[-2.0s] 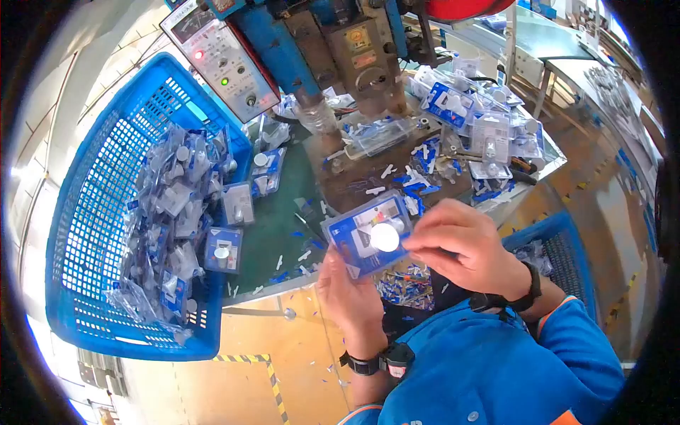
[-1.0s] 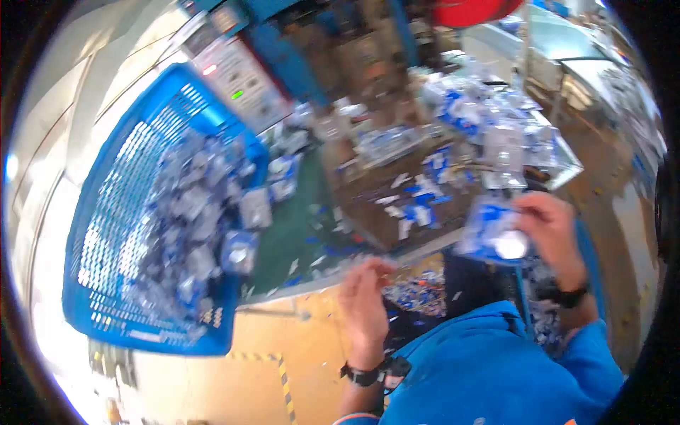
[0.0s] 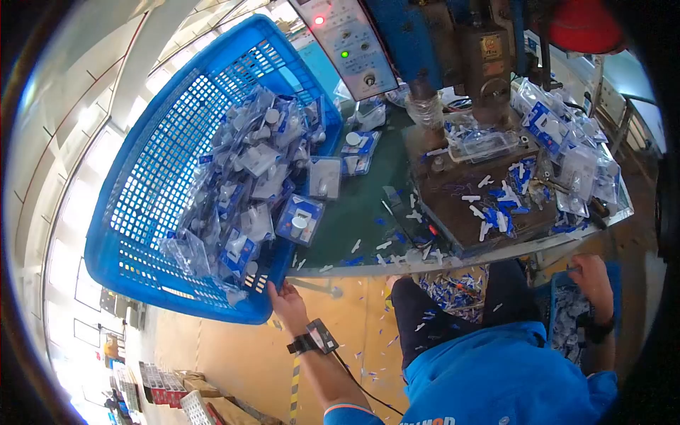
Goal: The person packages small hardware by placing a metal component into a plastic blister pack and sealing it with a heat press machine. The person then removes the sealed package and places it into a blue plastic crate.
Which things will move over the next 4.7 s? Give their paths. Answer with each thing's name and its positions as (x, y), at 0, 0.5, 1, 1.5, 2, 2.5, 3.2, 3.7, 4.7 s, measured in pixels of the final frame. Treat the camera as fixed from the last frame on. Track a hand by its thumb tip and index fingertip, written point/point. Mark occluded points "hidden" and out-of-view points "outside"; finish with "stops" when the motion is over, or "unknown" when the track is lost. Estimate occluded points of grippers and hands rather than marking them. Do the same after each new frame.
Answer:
large blue plastic basket: (210, 178) (214, 181) (218, 183) (226, 175) stops
blister pack with blue card: (301, 219) (301, 219) (301, 219) (301, 219) (325, 226) (520, 173) (521, 127) (516, 123) (516, 123)
left hand: (267, 284)/(272, 279) (270, 299)/(273, 292) (266, 302)/(271, 296) (315, 281)/(314, 282) (314, 245)/(278, 252) (450, 236)/(451, 232) (485, 193)/(488, 175) stops
right hand: (574, 276)/(577, 264) (566, 278)/(566, 265) (561, 282)/(562, 268) (551, 306)/(548, 285) unknown

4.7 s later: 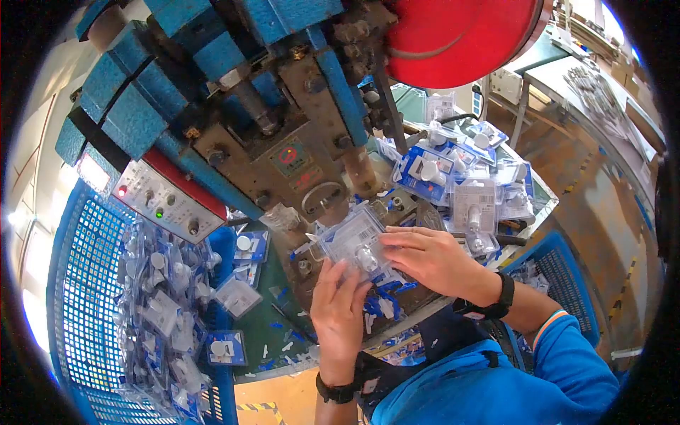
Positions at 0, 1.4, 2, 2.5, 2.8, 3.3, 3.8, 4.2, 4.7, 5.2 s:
blister pack with blue card: (356, 243) (349, 237) (360, 252) (346, 320) (358, 344) (350, 343) (343, 344) (343, 343) (343, 347) (348, 347)
left hand: (362, 286)/(355, 271) (356, 286)/(349, 269) (372, 297)/(355, 276) (376, 336)/(351, 327) (325, 372)/(335, 349) (331, 372)/(341, 350) (332, 380)/(343, 357) (334, 378)/(344, 353) (332, 383)/(342, 360) (323, 380)/(336, 352)
right hand: (396, 264)/(387, 252) (397, 259)/(384, 251) (405, 291)/(396, 284) (386, 333)/(377, 294) (387, 345)/(369, 325) (349, 374)/(350, 359) (347, 367)/(354, 369) (352, 362)/(362, 366) (350, 369)/(339, 360) (355, 367)/(345, 356)

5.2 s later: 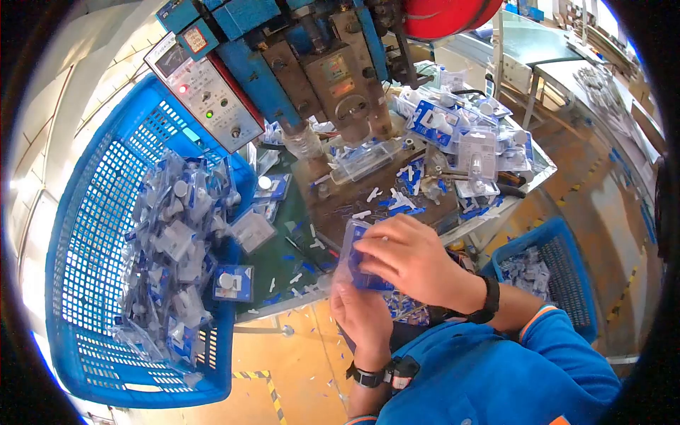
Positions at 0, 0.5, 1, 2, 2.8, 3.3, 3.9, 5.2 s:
blister pack with blue card: (360, 257) (367, 263) (368, 260) (370, 268) (361, 274) (345, 257) (553, 269) hidden
blister pack with blue card: (251, 231) (251, 231) (251, 231) (251, 231) (251, 231) (251, 231) (251, 231) (375, 199)
left hand: (334, 282)/(349, 257) (332, 284)/(352, 258) (333, 275)/(349, 253) (341, 278)/(361, 259) (336, 290)/(345, 271) (298, 283)/(311, 257) (306, 259)/(278, 242) (354, 201)/(335, 185)
right hand: (367, 268)/(360, 246) (371, 267)/(365, 249) (384, 257)/(364, 245) (384, 275)/(388, 265) (364, 284)/(369, 276) (419, 335)/(396, 327) (561, 264)/(561, 239) (423, 199)/(414, 188)

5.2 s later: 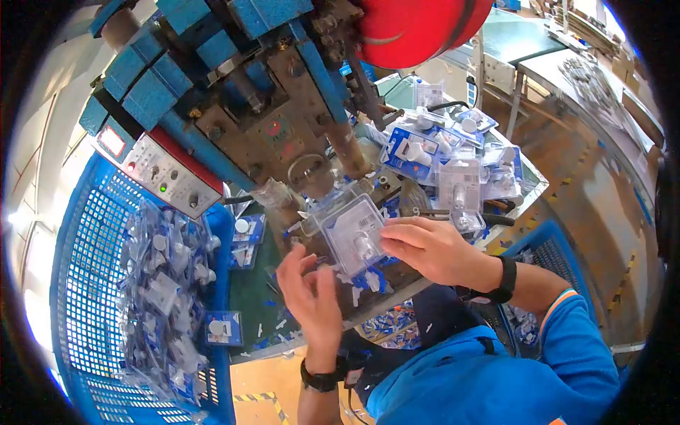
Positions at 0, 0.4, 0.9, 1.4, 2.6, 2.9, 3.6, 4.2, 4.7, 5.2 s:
blister pack with blue card: (355, 234) (348, 224) (349, 226) (350, 224) (346, 221) (346, 222) (340, 214) (346, 222) (336, 281) (350, 310)
left hand: (322, 264)/(303, 245) (345, 267)/(341, 247) (346, 265)/(345, 248) (344, 266)/(343, 248) (343, 264)/(340, 242) (342, 265)/(341, 242) (337, 263)/(337, 241) (350, 265)/(344, 242) (341, 324)/(332, 294) (322, 331)/(331, 316)
right hand: (396, 255)/(386, 245) (386, 242)/(377, 232) (385, 241)/(378, 231) (386, 241)/(377, 231) (378, 239)/(374, 228) (379, 239)/(374, 229) (380, 236)/(370, 224) (382, 256)/(371, 240) (375, 298)/(365, 257) (365, 305)/(353, 287)

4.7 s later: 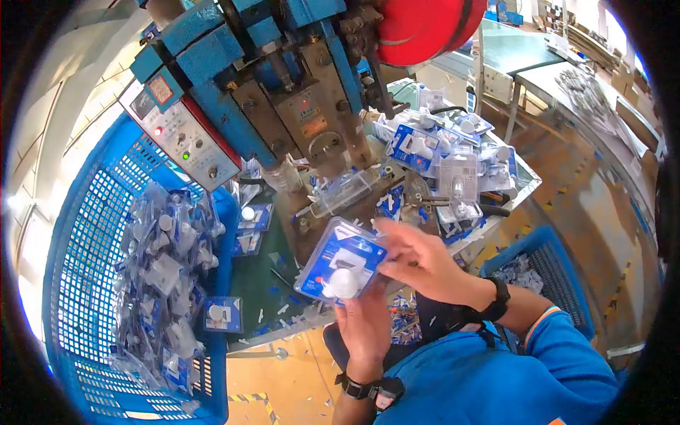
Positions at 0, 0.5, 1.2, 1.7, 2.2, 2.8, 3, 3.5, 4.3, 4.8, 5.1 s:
blister pack with blue card: (342, 262) (352, 295) (332, 282) (326, 288) (319, 292) (320, 297) (322, 298) (320, 302) (319, 295) (338, 308) (495, 282)
left hand: (349, 296)/(341, 268) (330, 304)/(339, 289) (329, 306)/(332, 293) (318, 315)/(328, 296) (310, 321)/(319, 300) (310, 323)/(316, 303) (307, 325)/(315, 307) (309, 331)/(314, 314) (294, 325)/(304, 302) (305, 321)/(313, 295) (328, 331)/(315, 316)
right hand: (383, 267)/(375, 228) (375, 271)/(366, 248) (336, 298)/(338, 295) (336, 301)/(345, 300) (331, 302)/(339, 302) (329, 307)/(317, 291) (323, 305)/(319, 298) (325, 313)/(322, 311) (346, 351)/(329, 339) (376, 305)/(363, 269) (506, 279)/(500, 262)

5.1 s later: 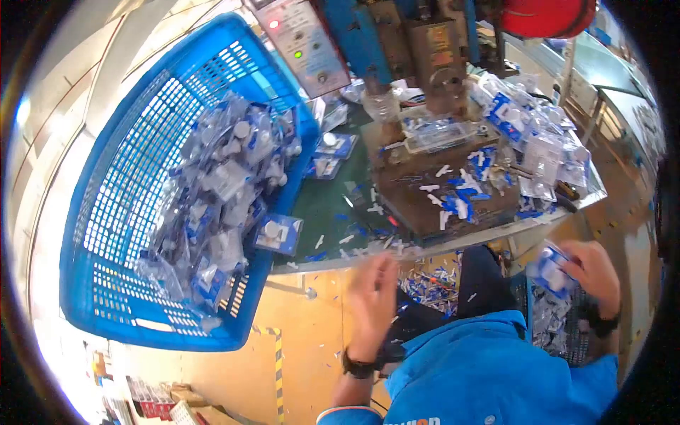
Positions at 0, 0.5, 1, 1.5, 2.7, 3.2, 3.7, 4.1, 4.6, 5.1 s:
blister pack with blue card: (278, 234) (281, 230) (464, 168) (461, 139) (458, 132) (456, 132) (457, 126) (456, 130) (458, 131) (474, 169)
left hand: (394, 269)/(384, 250) (282, 243)/(284, 227) (433, 170)/(439, 174) (444, 190)/(446, 169) (440, 182)/(441, 161) (441, 182)/(441, 162) (441, 180)/(445, 160) (442, 179)/(445, 162) (448, 173)/(449, 162) (455, 221)/(458, 215)
right hand: (564, 269)/(562, 250) (519, 269)/(515, 245) (494, 208)/(485, 189) (484, 179)/(478, 165) (478, 169)/(476, 160) (477, 169)/(476, 159) (483, 171)/(478, 161) (481, 172)/(475, 159) (480, 165)/(474, 155) (510, 192)/(496, 168)

